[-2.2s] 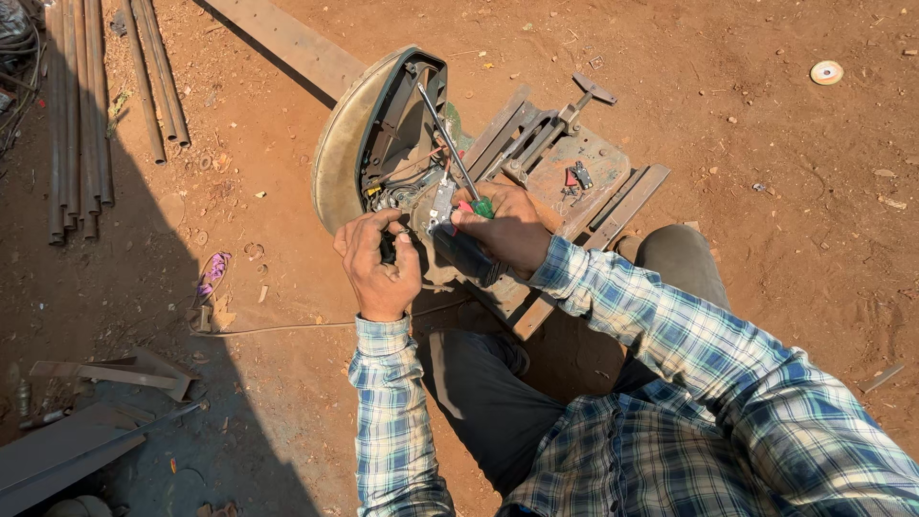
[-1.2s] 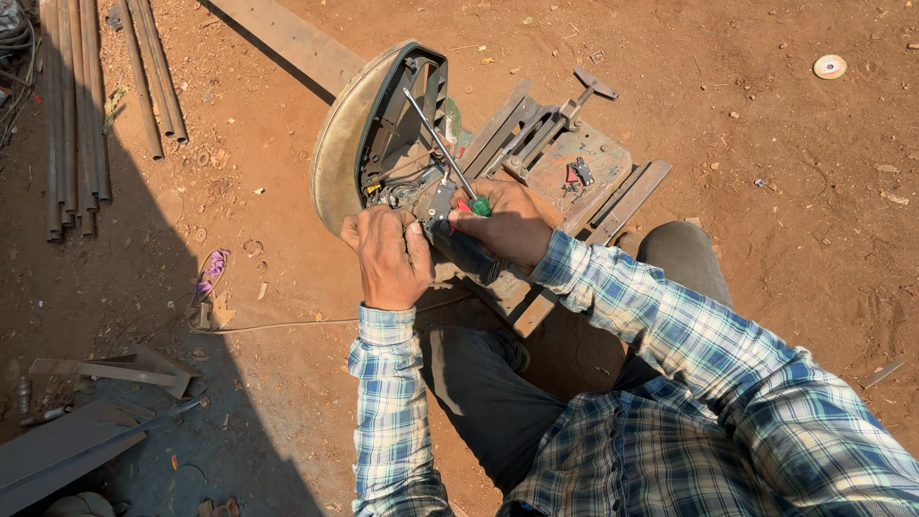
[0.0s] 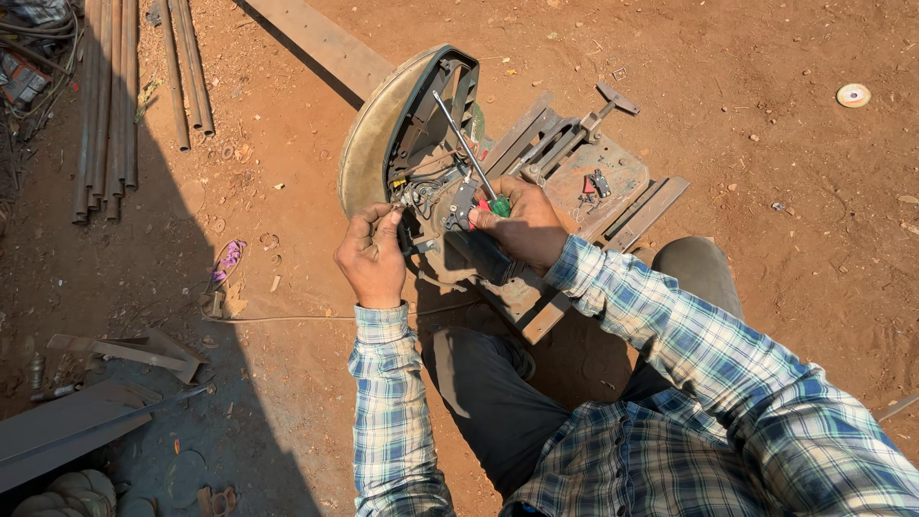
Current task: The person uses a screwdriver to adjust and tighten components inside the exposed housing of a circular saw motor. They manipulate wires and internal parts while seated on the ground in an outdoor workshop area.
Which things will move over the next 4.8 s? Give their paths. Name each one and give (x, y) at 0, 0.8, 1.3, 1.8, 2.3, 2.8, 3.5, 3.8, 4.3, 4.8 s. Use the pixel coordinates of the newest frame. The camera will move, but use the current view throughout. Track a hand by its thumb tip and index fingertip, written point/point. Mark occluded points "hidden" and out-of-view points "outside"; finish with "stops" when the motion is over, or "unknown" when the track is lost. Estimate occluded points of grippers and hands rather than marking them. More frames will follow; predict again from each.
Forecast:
green-handled screwdriver: (471, 157) (469, 155) (469, 156) (469, 153) (468, 165) (463, 168) (516, 169) (605, 202) (580, 262) hidden
black wire with metal ring terminal: (398, 210) (420, 194) (428, 196) (427, 196) (422, 201) (420, 206) (419, 208) (418, 215) (404, 225) (419, 239)
left hand: (391, 213)/(387, 212) (412, 196)/(411, 194) (425, 205)/(419, 204) (424, 199)/(418, 200) (417, 205)/(411, 206) (416, 209)/(410, 208) (417, 210)/(411, 213) (413, 216)/(407, 219) (397, 228)/(388, 230) (420, 238)/(407, 243)
right hand: (467, 213)/(472, 199) (469, 215)/(473, 199) (467, 216)/(473, 199) (468, 213)/(469, 198) (481, 218)/(484, 221) (485, 219)/(486, 218) (540, 214)/(543, 189) (618, 232)/(614, 229) (602, 284)/(587, 258) (577, 299)/(585, 292)

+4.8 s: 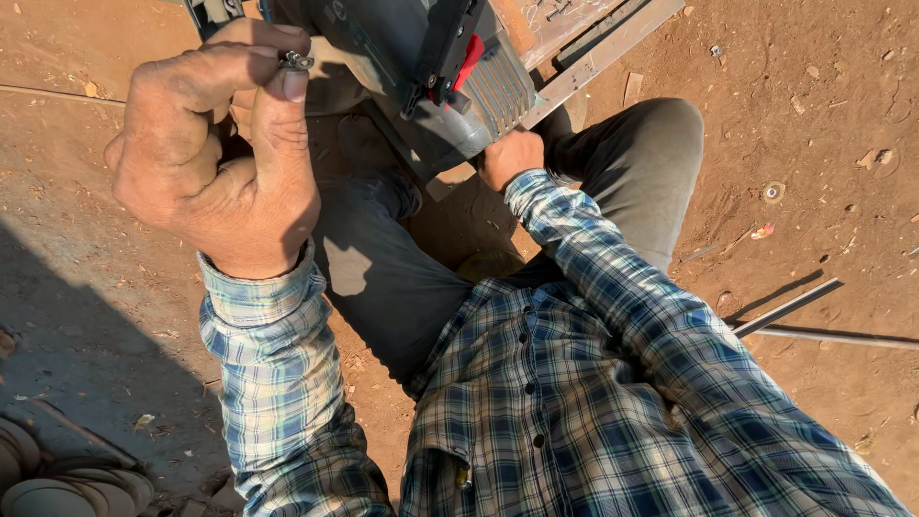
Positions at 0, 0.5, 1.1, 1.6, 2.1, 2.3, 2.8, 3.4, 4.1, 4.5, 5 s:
black wire with metal ring terminal: (293, 60) (312, 60) (276, 1) (244, 19) (319, 16) outside (306, 1) outside outside outside outside
left hand: (296, 59)/(263, 67) (312, 76)/(273, 67) outside (215, 5)/(199, 22) (300, 40)/(278, 29) (286, 24)/(270, 11) (298, 19)/(285, 9) outside outside outside outside
right hand: (490, 165)/(501, 158) (477, 195)/(485, 187) (465, 176)/(469, 175) (485, 177)/(486, 165) (474, 194)/(475, 195) (464, 202)/(466, 201) (498, 194)/(500, 187) (663, 79)/(656, 63) (319, 25)/outside outside outside

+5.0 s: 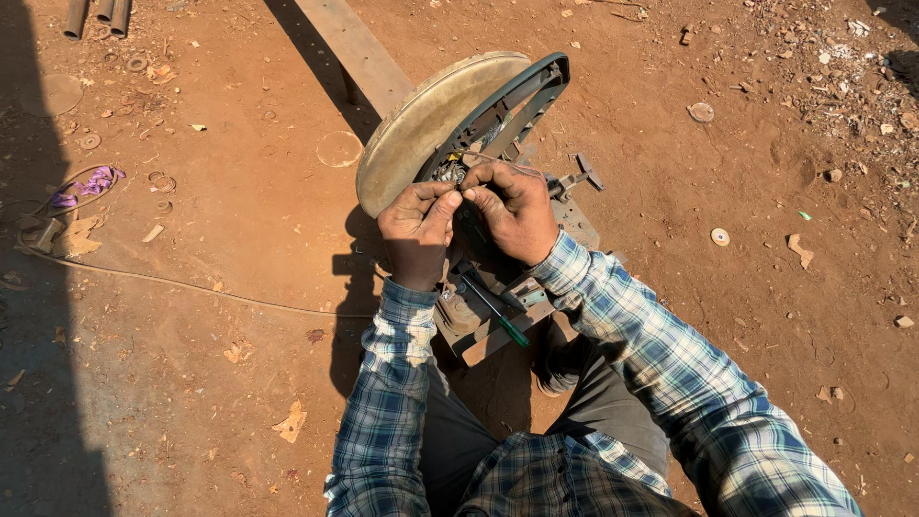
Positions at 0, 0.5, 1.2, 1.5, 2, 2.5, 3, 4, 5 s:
black switch with red trigger: hidden hidden hidden hidden (510, 212) (508, 220) (502, 216) (502, 223) (498, 226)
black wire with metal ring terminal: (458, 188) (458, 188) (459, 191) (460, 191) (458, 200) (481, 215) (510, 227) (508, 225) (500, 228)
left hand: (454, 193)/(452, 189) (452, 193)/(452, 189) (455, 195)/(454, 187) (456, 194)/(453, 185) (453, 206)/(454, 202) (476, 213)/(475, 212) (498, 226)/(501, 221) (498, 224)/(501, 220) (500, 229)/(508, 207)
right hand: (467, 190)/(469, 188) (465, 189)/(467, 186) (470, 191)/(472, 185) (470, 194)/(470, 184) (538, 213)/(548, 175) (525, 219)/(513, 206) (523, 216)/(520, 202) (518, 228)/(518, 214) (515, 234)/(513, 220)

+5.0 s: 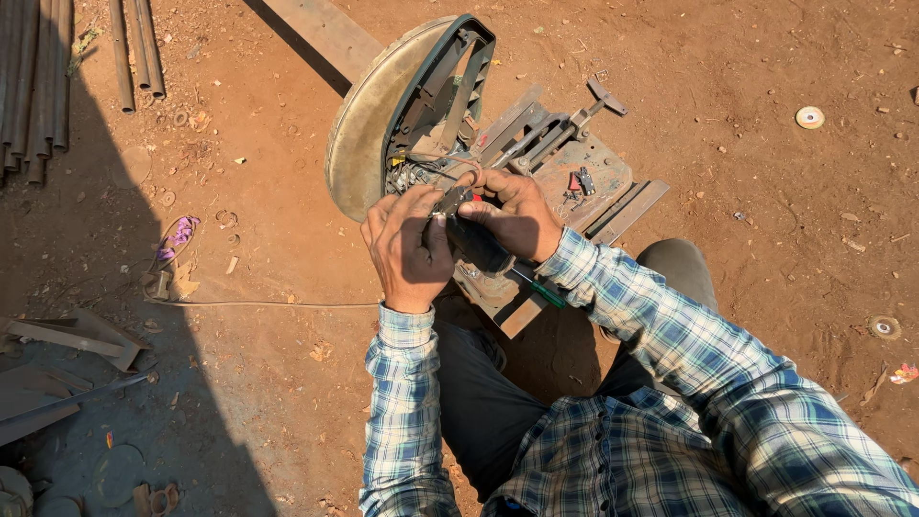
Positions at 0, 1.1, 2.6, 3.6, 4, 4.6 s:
green-handled screwdriver: (533, 284) (533, 284) (525, 252) (752, 400) (756, 329) (551, 250)
black switch with red trigger: (455, 204) (425, 187) (450, 183) (419, 182) (436, 195) (446, 194)
left hand: (438, 216)/(438, 191) (413, 201)/(412, 185) (435, 201)/(434, 185) (411, 197)/(409, 176) (425, 204)/(423, 188) (431, 206)/(429, 191)
right hand: (462, 214)/(459, 198) (558, 286)/(566, 280) (557, 284)/(558, 258) (780, 402)/(776, 401) (798, 364)/(784, 334) (578, 276)/(582, 255)

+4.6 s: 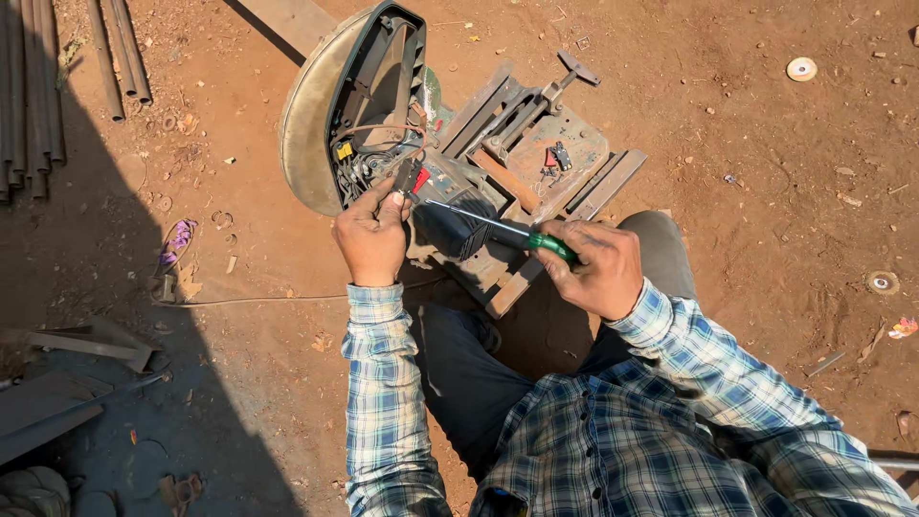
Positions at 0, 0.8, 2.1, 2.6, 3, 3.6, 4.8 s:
green-handled screwdriver: (503, 227) (483, 224) (478, 227) (464, 229) (463, 232) stops
right hand: (540, 249)/(541, 228) (523, 252)/(518, 230) (510, 253)/(516, 237) (498, 252)/(499, 250) (482, 269)/(500, 257) (500, 245)/(492, 271) (498, 267)/(493, 269)

